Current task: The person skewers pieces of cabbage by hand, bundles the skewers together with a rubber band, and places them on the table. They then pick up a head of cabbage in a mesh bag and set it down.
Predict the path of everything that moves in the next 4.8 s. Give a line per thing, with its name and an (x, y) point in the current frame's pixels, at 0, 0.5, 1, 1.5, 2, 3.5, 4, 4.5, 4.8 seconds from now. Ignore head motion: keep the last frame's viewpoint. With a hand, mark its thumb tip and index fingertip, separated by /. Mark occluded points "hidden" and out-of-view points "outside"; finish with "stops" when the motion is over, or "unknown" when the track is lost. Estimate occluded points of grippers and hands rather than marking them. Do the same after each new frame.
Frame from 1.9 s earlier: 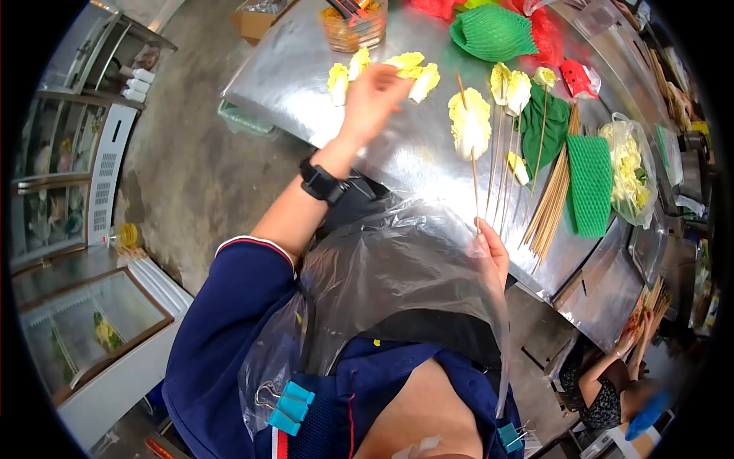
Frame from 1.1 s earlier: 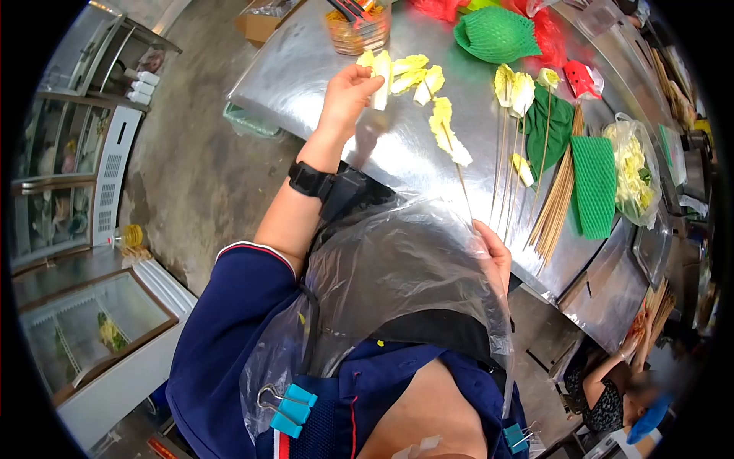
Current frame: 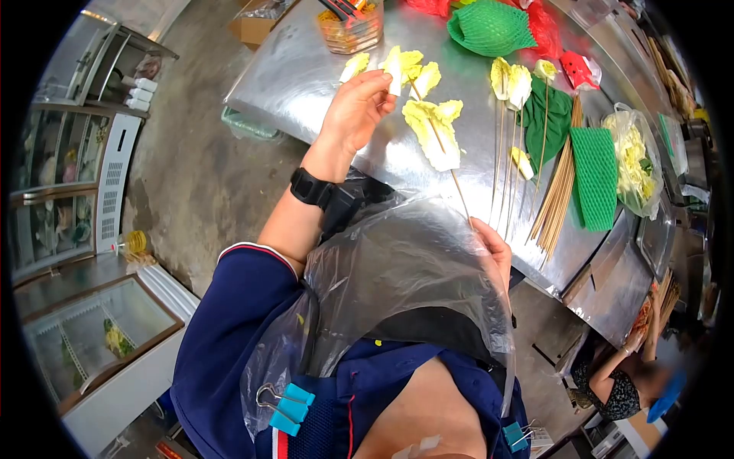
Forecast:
bamboo skewer with cabbage leaf: (444, 149) (439, 153) (442, 153) (439, 152) (444, 153) (487, 136) (526, 142) stops
small yellow cabbage leaf: (393, 69) (399, 63) (404, 69) (405, 80) (416, 91) (464, 81) hidden hidden hidden
left hand: (387, 77)/(389, 76) (391, 71)/(396, 71) (403, 75)/(405, 80) (398, 68)/(403, 74) (415, 80)/(416, 88) (427, 80)/(427, 87) (393, 130)/(389, 128) stops
right hand: (473, 238)/(470, 221) (471, 242)/(469, 223) (472, 241)/(469, 222) (472, 240)/(468, 222) (473, 241)/(470, 221) (500, 231)/(500, 213) (525, 187)/(528, 170) (557, 199)/(564, 201) (568, 201)/(568, 207)

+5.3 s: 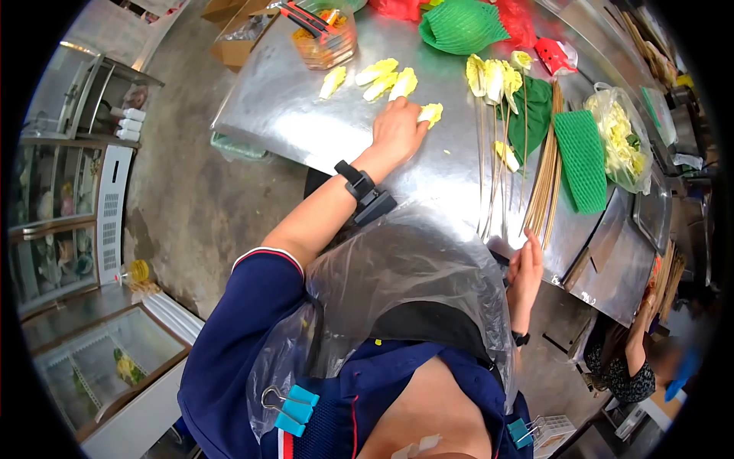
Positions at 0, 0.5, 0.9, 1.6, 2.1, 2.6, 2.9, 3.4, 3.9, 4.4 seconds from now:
bamboo skewer: (522, 189) (448, 175) (424, 167) (430, 166) (427, 164) (434, 163) (443, 168) (465, 158) (453, 156) (432, 159)
yellow cabbage leaf: (428, 115) (403, 122) (376, 105) (389, 111) (395, 117) (410, 122) (429, 141) (460, 143) (454, 146) (426, 156)
left hand: (425, 124)/(418, 113) (404, 120)/(407, 113) (377, 102)/(382, 94) (384, 101)/(391, 101) (384, 100)/(397, 100) (398, 102)/(411, 104) (427, 126)/(435, 135) (419, 110)/(415, 113) (384, 83)/(374, 83) (384, 84)/(391, 79)
right hand: (527, 244)/(524, 231) (482, 246)/(476, 234) (471, 246)/(469, 229) (473, 248)/(468, 231) (465, 241)/(458, 225) (466, 242)/(460, 228) (466, 239)/(458, 225) (477, 233)/(469, 220) (475, 237)/(470, 220) (465, 239)/(460, 223)

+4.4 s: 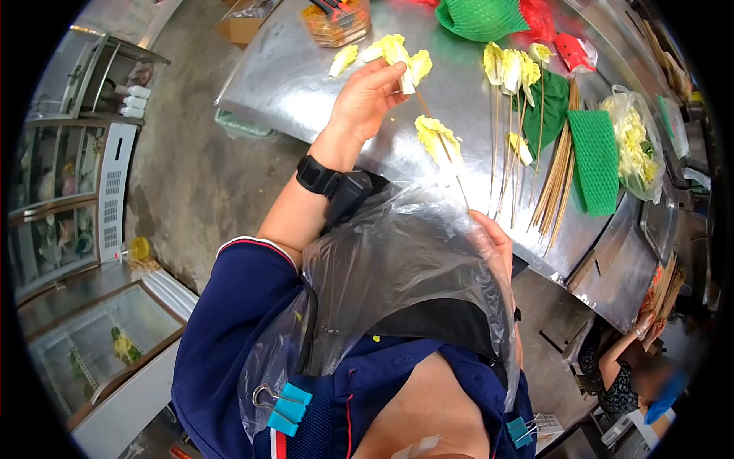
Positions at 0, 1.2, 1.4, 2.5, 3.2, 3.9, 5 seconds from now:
bamboo skewer: (444, 146) (451, 146) (446, 144) (461, 142) (454, 141) (461, 145) hidden
yellow cabbage leaf: (439, 142) (444, 139) (439, 140) (459, 137) (452, 138) (460, 142) hidden
narrow yellow cabbage leaf: (398, 63) (415, 79) (409, 78) (441, 90) (436, 90) (450, 102) hidden
left hand: (399, 64)/(406, 60) (413, 77)/(422, 76) (403, 65)/(415, 69) (438, 103)/(446, 98) (443, 100)/(448, 99) (450, 110)/(457, 110) (400, 124)/(398, 123)
right hand: (473, 232)/(469, 214) (473, 232)/(471, 212) (473, 231)/(471, 212) (476, 225)/(475, 208) (474, 228)/(471, 209) (470, 227)/(465, 211) (563, 164)/(566, 162)

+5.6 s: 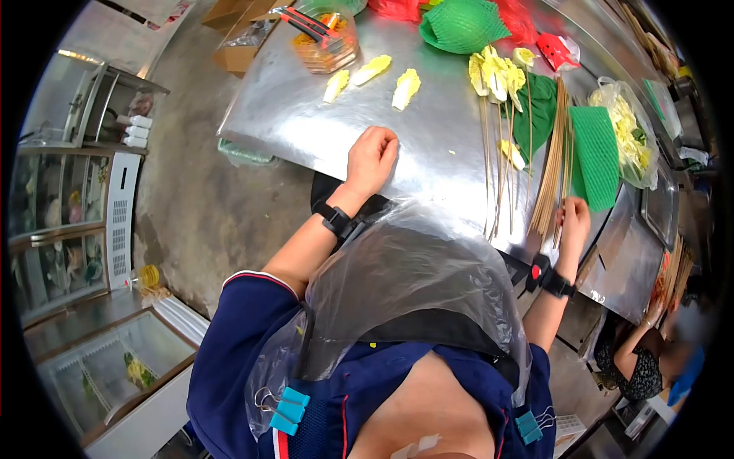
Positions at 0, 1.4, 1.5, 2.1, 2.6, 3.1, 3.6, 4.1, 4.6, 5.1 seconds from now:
bamboo skewer: (565, 166) (434, 162) (431, 161) (432, 161) (431, 161) (438, 162) (455, 164) (562, 194) (565, 187) (514, 141)
broad yellow cabbage leaf: (406, 88) (392, 99) (387, 95) (392, 99) (399, 108) (408, 114) (455, 145) (572, 174) (581, 168) (521, 69)
small yellow cabbage leaf: (512, 154) (512, 154) (512, 154) (512, 154) (512, 154) (512, 154) (512, 154) (523, 159) (536, 166) (473, 166)
left hand: (394, 143)/(392, 141) (379, 86)/(386, 82) (375, 84)/(384, 77) (386, 91)/(396, 86) (390, 97)/(403, 98) (399, 98)/(411, 102) (460, 137)/(464, 139) (519, 164)/(525, 158) (533, 167)/(537, 158) (459, 165)/(462, 148)
right hand: (570, 198)/(565, 200) (478, 243)/(475, 228) (478, 244)/(474, 228) (477, 245)/(473, 230) (474, 240)/(465, 228) (476, 242)/(468, 230) (482, 239)/(475, 226) (540, 259)/(535, 246) (539, 255)/(535, 244) (485, 186)/(490, 168)

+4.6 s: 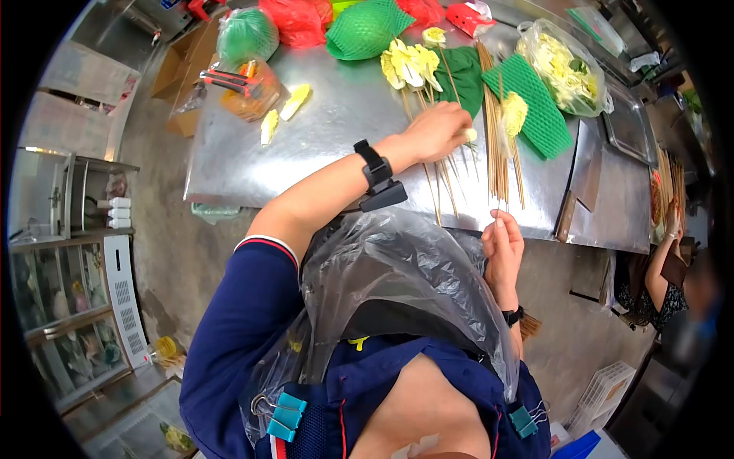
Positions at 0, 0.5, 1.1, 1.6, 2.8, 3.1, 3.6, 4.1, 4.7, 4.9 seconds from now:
bamboo skewer: (502, 143) (418, 119) (419, 130) (424, 130) (391, 173) (390, 172) (403, 162) (385, 173) stops
broad yellow cabbage leaf: (512, 118) (399, 50) (403, 55) (411, 63) (373, 159) (372, 161) (388, 147) (374, 165) stops
small yellow cabbage leaf: (468, 134) (388, 158) (392, 174) (391, 170) (348, 136) (345, 139) (339, 139) (327, 125) (334, 128) (337, 127)
left hand: (465, 137)/(466, 127) (369, 162)/(370, 145) (383, 183)/(387, 173) (387, 178)/(392, 168) (345, 142)/(350, 132) (341, 139)/(345, 135) (337, 134)/(341, 134) (320, 123)/(326, 121) (328, 126)/(338, 128) (328, 125)/(337, 131)
right hand: (498, 220)/(492, 211) (404, 172)/(407, 153) (398, 165)/(399, 156) (405, 163)/(403, 153) (430, 223)/(421, 208) (429, 221)/(420, 207) (435, 217)/(426, 204) (429, 227)/(420, 214) stops

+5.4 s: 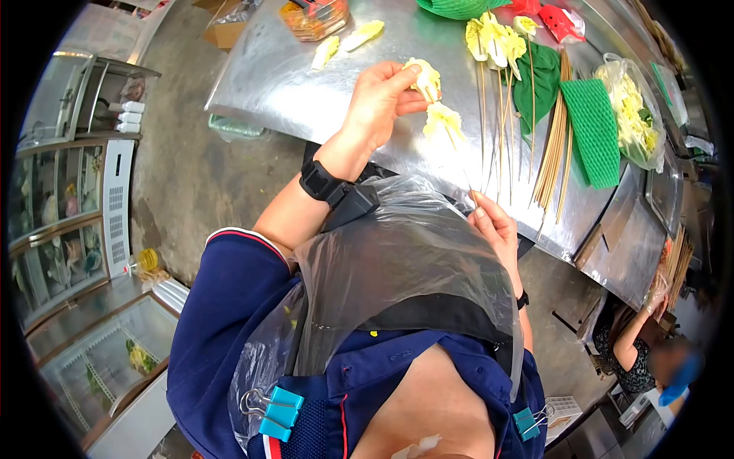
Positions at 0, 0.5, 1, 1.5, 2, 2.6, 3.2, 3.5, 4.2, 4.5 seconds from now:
bamboo skewer: (453, 140) (456, 138) (463, 134) (457, 139) (456, 131) (535, 96) hidden hidden hidden hidden
bamboo skewer: hidden hidden hidden hidden hidden hidden hidden (566, 146) (532, 138) (497, 110)
broad yellow cabbage leaf: (444, 126) (449, 123) (459, 119) (449, 119) (451, 119) (529, 47) hidden hidden hidden hidden
small yellow cabbage leaf: (424, 80) (434, 87) (448, 82) (431, 76) (439, 81) (524, 26) hidden hidden hidden hidden
tiny yellow cabbage leaf: (432, 81) (432, 81) (432, 81) (432, 81) (432, 81) (432, 81) (432, 81) (432, 81) (421, 69) (421, 73)
left hand: (417, 67)/(417, 78) (434, 84)/(429, 93) (448, 95)/(459, 95) (436, 83)/(438, 86) (444, 92)/(447, 93) (384, 95)/(383, 94) (393, 104)/(391, 104) (402, 99)/(396, 99) (414, 75)/(411, 66) (419, 75)/(411, 67)
right hand: (477, 212)/(472, 193) (478, 210)/(472, 188) (480, 204)/(476, 188) (479, 208)/(476, 199) (476, 209)/(465, 202) (532, 151)/(538, 134) (559, 171)/(565, 170) (561, 175)/(563, 176) (527, 221)/(519, 211) (504, 208)/(495, 198)

